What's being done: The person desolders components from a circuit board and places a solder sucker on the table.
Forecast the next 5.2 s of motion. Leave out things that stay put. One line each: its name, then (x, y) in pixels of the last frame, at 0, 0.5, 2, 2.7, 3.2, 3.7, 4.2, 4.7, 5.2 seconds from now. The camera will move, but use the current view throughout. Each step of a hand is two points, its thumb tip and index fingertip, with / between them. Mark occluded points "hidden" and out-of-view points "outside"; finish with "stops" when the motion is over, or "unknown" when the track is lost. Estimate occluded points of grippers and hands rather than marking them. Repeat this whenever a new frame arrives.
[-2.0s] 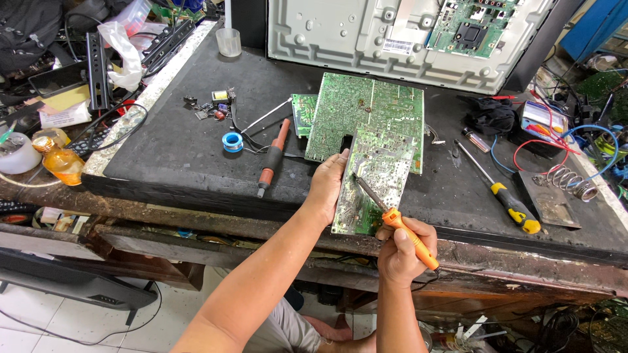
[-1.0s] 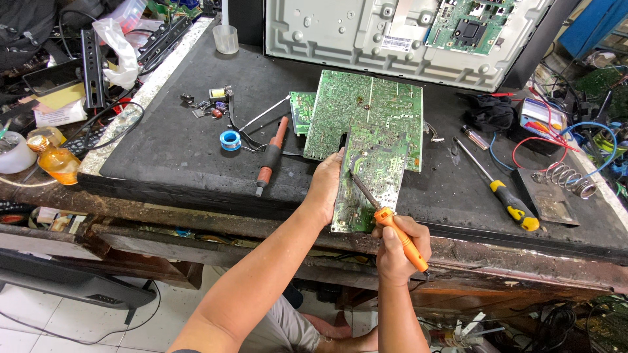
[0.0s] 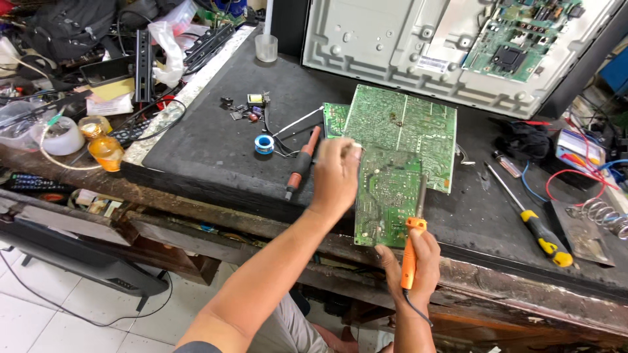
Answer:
orange soldering iron: (415, 230) (423, 235) (497, 219) (506, 226) (505, 220) (505, 222) (506, 223) (515, 234) (489, 205)
small green and brown circuit board: (388, 199) (388, 197) (431, 195) (438, 204) (437, 198) (436, 199) (437, 199) (436, 229) (406, 208)
left hand: (354, 150)/(354, 147) (266, 98)/(248, 80) (378, 155)/(382, 152) (378, 187)/(383, 177) (378, 186)/(380, 167) (380, 188)/(380, 176) (396, 193)/(381, 177) (365, 196)/(382, 199) (359, 192)/(357, 164)
right hand: (381, 251)/(414, 233) (394, 253)/(423, 241) (478, 216)/(495, 208) (486, 214)/(502, 205) (486, 207)/(501, 200) (486, 207)/(501, 201) (486, 209)/(500, 204) (519, 257)/(518, 234) (462, 224)/(490, 201)

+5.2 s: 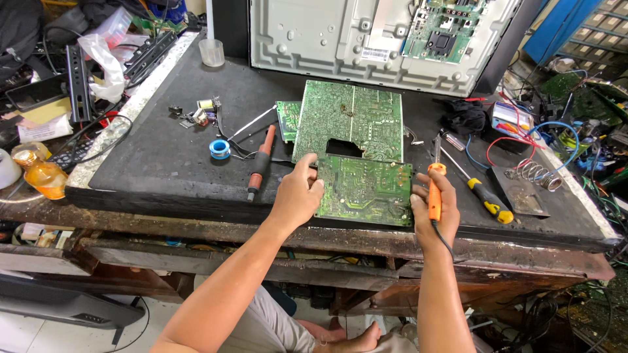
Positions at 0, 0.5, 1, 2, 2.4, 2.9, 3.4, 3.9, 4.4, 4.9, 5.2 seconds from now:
orange soldering iron: (436, 176) (401, 222) (419, 153) (412, 191) (412, 214) (399, 215) stops
small green and brown circuit board: (363, 190) (362, 190) (379, 176) (367, 168) stops
thin metal tweezers: (252, 123) (252, 123) (252, 123) (252, 123) (252, 123) (252, 123) (252, 123) (256, 119) (307, 167) (292, 157) (302, 94)
left hand: (317, 181)/(312, 155) (341, 149)/(341, 156) (338, 188)/(341, 185) (333, 190)/(339, 159) (332, 193)/(337, 162) (333, 193)/(338, 163) (325, 184)/(328, 162) (251, 125)/(242, 123) (307, 182)/(317, 153) (291, 148)/(304, 157) (310, 94)/(310, 92)
right hand: (415, 198)/(436, 173) (372, 237)/(390, 222) (400, 175)/(417, 151) (386, 208)/(406, 189) (420, 228)/(425, 212) (403, 219)/(414, 215) (396, 221)/(405, 214) stops

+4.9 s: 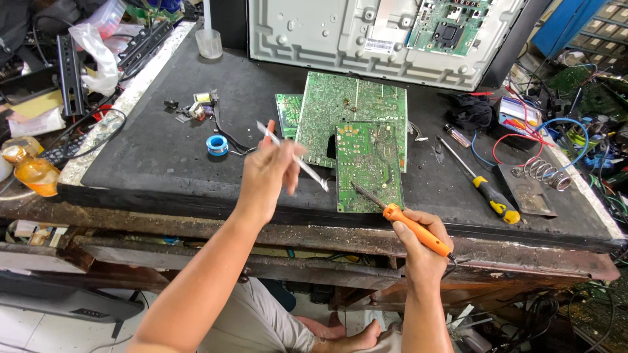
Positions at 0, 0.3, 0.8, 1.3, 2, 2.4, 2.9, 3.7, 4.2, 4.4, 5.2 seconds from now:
thin metal tweezers: (292, 157) (303, 89) (310, 95) (303, 158) (329, 166) (338, 168) (337, 171) (319, 169) stops
left hand: (291, 147)/(305, 157) (312, 89)/(312, 87) (315, 92)/(316, 92) (316, 164)/(311, 159) (335, 172)/(331, 167) (343, 173)/(340, 169) (343, 174)/(341, 173) (331, 172)/(326, 172) (325, 168)/(320, 167) stops
right hand: (397, 222)/(410, 215) (399, 224)/(408, 215) (400, 225)/(408, 216) (398, 225)/(410, 218) (391, 227)/(405, 219) (384, 231)/(398, 220) (396, 225)/(411, 216) (400, 223)/(412, 214) (393, 223)/(407, 213) (394, 222)/(407, 213) (389, 223)/(403, 212)

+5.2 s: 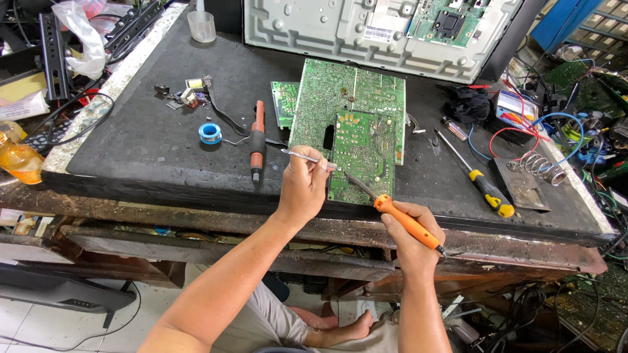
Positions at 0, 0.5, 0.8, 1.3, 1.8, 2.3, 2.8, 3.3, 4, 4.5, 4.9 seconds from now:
thin metal tweezers: (310, 159) (323, 163) (323, 163) (320, 161) (304, 135) (243, 105) (231, 120) (225, 133) stops
red and black solder sucker: (257, 142) (257, 142) (257, 142) (257, 142) (257, 142) (257, 142) (258, 138) (267, 135) (318, 159) stops
left hand: (321, 161)/(317, 161) (330, 165)/(326, 165) (332, 166)/(328, 164) (328, 165)/(324, 163) (307, 153)/(302, 133) (250, 134)/(246, 115) (282, 145)/(257, 125) (275, 139)/(276, 121) (328, 169)/(324, 153) stops
right hand: (385, 215)/(399, 204) (376, 223)/(380, 210) (378, 221)/(375, 213) (385, 217)/(392, 202) (380, 224)/(379, 209) (380, 222)/(379, 209) (380, 218)/(386, 202) (397, 207)/(404, 196) (388, 216)/(401, 202) (395, 211)/(405, 197) (386, 217)/(385, 202)

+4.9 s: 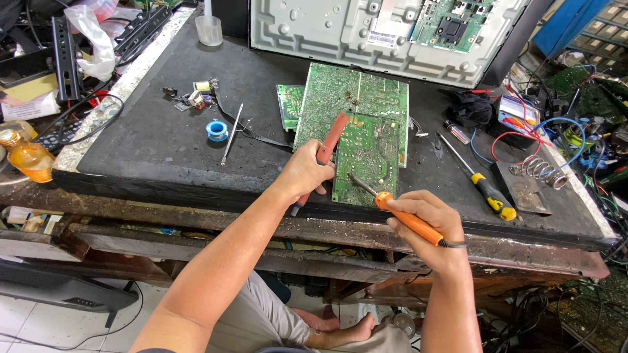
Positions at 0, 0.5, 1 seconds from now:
left hand: (330, 171)/(329, 159) (330, 172)/(329, 157) (332, 158)/(325, 153)

